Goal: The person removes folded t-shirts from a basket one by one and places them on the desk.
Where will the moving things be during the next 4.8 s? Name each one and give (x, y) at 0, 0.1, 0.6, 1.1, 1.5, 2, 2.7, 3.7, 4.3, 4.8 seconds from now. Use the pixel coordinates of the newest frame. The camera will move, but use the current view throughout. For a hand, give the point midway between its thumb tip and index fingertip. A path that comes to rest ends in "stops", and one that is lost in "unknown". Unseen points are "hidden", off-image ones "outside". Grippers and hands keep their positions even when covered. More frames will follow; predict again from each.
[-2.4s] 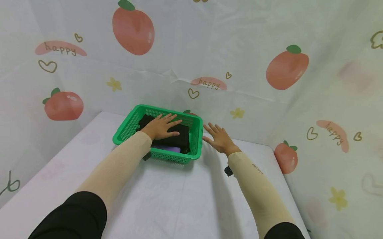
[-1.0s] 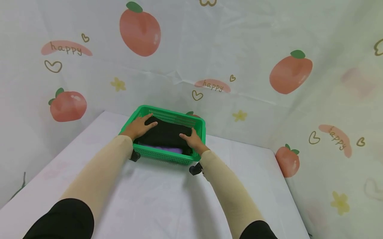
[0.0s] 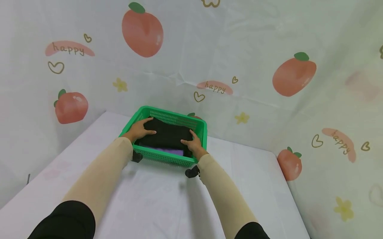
folded black t-shirt: (167, 135) (167, 135) (167, 135) (167, 133) (168, 131) (171, 129) (186, 129) (197, 133) (202, 135) (208, 137)
left hand: (151, 125) (152, 125) (151, 126) (151, 124) (152, 122) (155, 120) (168, 120) (180, 125) (185, 125) (192, 129)
right hand: (184, 135) (184, 135) (184, 134) (186, 131) (188, 130) (191, 129) (204, 129) (217, 135) (222, 136) (227, 138)

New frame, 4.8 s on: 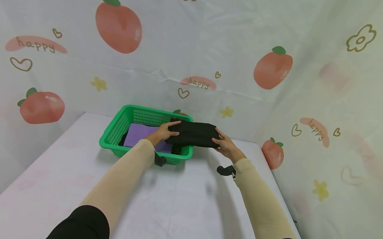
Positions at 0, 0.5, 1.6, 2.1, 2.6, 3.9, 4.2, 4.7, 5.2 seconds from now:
folded black t-shirt: (193, 134) (194, 135) (208, 135) (218, 138) (223, 142) (221, 154) stops
left hand: (177, 127) (179, 129) (192, 127) (203, 129) (208, 135) (205, 148) (208, 146) (212, 136) (173, 121)
right hand: (213, 133) (214, 134) (227, 135) (236, 138) (241, 143) (237, 157) (237, 155) (228, 137) (204, 130)

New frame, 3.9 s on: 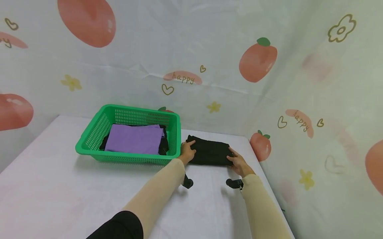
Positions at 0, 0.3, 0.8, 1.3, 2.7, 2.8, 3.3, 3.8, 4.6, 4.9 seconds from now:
left hand: (193, 146) (196, 144) (200, 134) (158, 120) (119, 130) (119, 130) (120, 131) (120, 131) (123, 132) (120, 129)
right hand: (226, 152) (226, 151) (216, 133) (191, 128) (153, 132) (152, 133) (151, 134) (147, 138) (146, 138) (148, 134)

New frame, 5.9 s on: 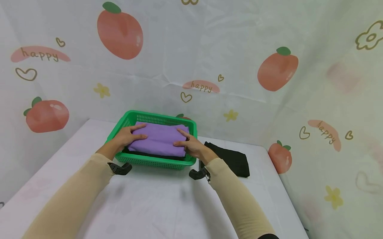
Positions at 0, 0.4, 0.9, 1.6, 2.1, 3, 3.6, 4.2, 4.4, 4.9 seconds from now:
folded purple t-shirt: (158, 139) (163, 145) (171, 150) (186, 158) (197, 164) (222, 174) (235, 181) (251, 188) (256, 191) (255, 195)
left hand: (144, 130) (148, 135) (154, 141) (167, 150) (179, 155) (203, 166) (218, 175) (234, 182) (238, 186) (237, 189)
right hand: (173, 136) (179, 141) (187, 147) (201, 156) (212, 161) (236, 170) (250, 177) (265, 183) (267, 185) (268, 191)

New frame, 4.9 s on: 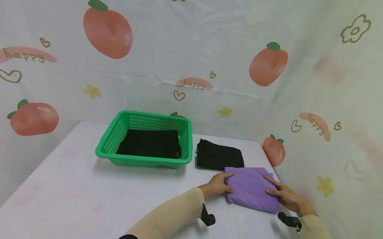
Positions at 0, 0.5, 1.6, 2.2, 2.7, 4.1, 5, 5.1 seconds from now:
left hand: (233, 184) (234, 186) (180, 133) (135, 124) (133, 128) (135, 141) (133, 133) (131, 132)
right hand: (263, 184) (265, 187) (202, 129) (169, 133) (167, 138) (163, 146) (165, 138) (166, 136)

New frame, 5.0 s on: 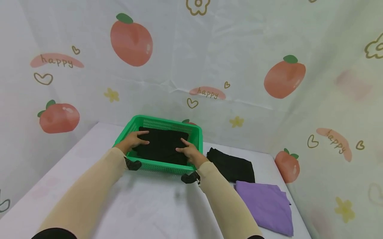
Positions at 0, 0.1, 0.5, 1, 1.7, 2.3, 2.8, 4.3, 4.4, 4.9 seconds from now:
folded black t-shirt: (162, 146) (161, 144) (163, 139) (170, 143) (178, 154) (183, 159) (187, 163) (206, 176) (209, 178) (219, 185)
right hand: (176, 144) (177, 142) (181, 137) (189, 141) (198, 153) (202, 159) (207, 162) (228, 177) (231, 179) (240, 186)

